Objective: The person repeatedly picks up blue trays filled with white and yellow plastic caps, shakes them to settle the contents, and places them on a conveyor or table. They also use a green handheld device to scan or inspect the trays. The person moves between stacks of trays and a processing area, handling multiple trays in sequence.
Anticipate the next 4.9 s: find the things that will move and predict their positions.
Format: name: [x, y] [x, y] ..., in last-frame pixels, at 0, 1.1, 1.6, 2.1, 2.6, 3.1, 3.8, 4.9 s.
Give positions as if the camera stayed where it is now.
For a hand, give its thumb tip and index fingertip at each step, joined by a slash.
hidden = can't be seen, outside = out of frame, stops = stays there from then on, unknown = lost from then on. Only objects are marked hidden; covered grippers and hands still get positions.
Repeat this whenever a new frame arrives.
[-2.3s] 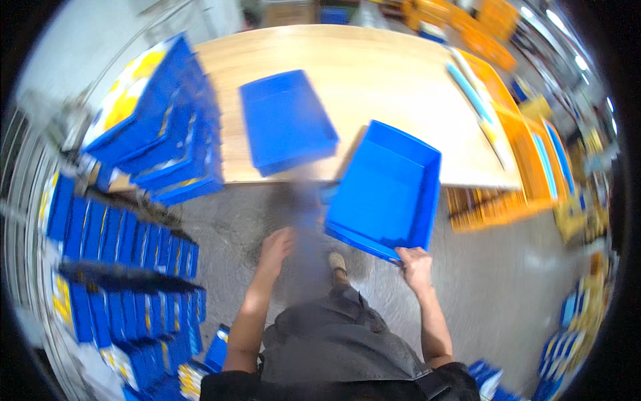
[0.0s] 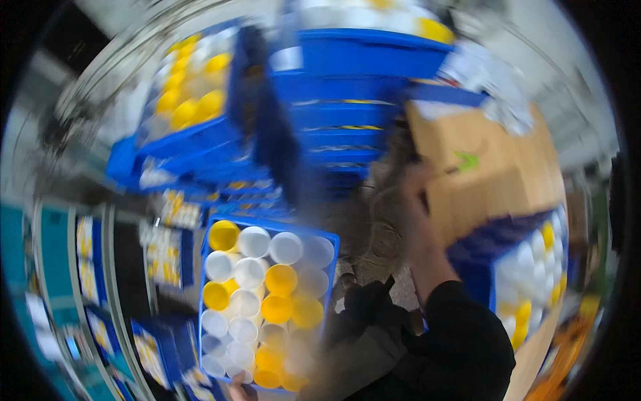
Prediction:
blue tray of white and yellow cups: [265, 303] [263, 366] [277, 368] [287, 373] [294, 373] [290, 375] [286, 382] [227, 399]
green air blow gun: [465, 160] [259, 393] [279, 381] [282, 377] outside outside [296, 375] outside
left hand: [235, 371]/[231, 361] [263, 383]/[249, 387] [275, 393]/[262, 393] [287, 400]/[274, 398] [286, 391]/[270, 396] [280, 396]/[277, 399] outside outside
right hand: [419, 165]/[424, 167] [283, 383]/[277, 370] [299, 364]/[295, 349] [297, 352]/[295, 337] [304, 394]/[297, 383] [327, 396]/[322, 386] [308, 352]/[308, 338] outside

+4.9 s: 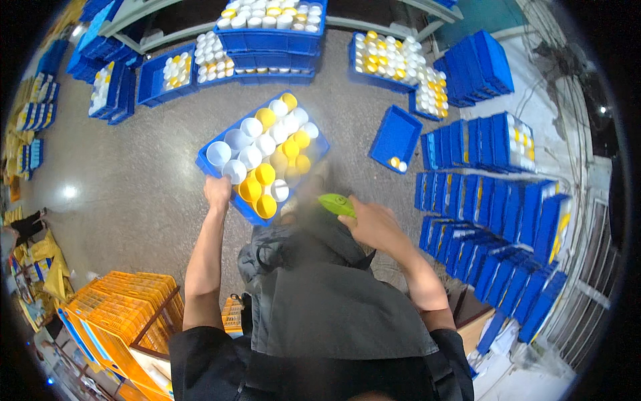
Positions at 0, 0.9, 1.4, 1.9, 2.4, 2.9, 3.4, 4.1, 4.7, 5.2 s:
blue tray of white and yellow cups: [263, 157] [200, 87] outside outside outside stops
green air blow gun: [338, 206] [308, 8] [339, 19] [359, 24] [401, 29] [397, 14] [397, 50] [428, 235] hidden hidden
left hand: [227, 177]/[215, 178] [147, 94]/[147, 99] outside/[199, 3] outside outside outside [317, 3]/[319, 3] [372, 78]/[371, 80] [304, 87]/[297, 90] outside
right hand: [346, 217]/[352, 206] [314, 13]/[320, 8] [337, 19]/[348, 25] [355, 20]/[364, 30] [397, 27]/[399, 33] [389, 13]/[405, 19] [384, 47]/[393, 48] [409, 230]/[403, 229] [436, 239]/[436, 243] [404, 20]/[402, 20]

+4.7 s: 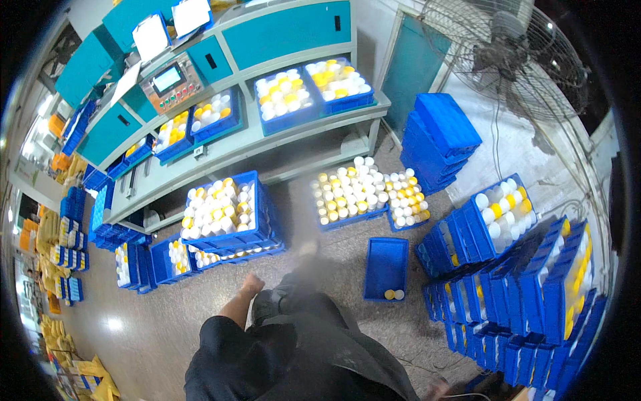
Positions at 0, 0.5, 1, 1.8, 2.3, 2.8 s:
pair of white plastic cups: [274, 111] [274, 111] [273, 115] [333, 182] [324, 161] [275, 111]
pair of white plastic cups: [298, 102] [298, 102] [298, 104] [384, 200] [365, 184] [309, 85]
left hand: [262, 282]/[259, 284] [274, 138]/[270, 136] [275, 120]/[270, 125] [329, 186]/[324, 188] [318, 165]/[313, 166] [269, 111]/[264, 117]
right hand: [439, 360]/[442, 361] [316, 176]/[318, 174] [297, 117]/[300, 116] [385, 215]/[386, 216] [371, 202]/[368, 199] [312, 104]/[310, 99]

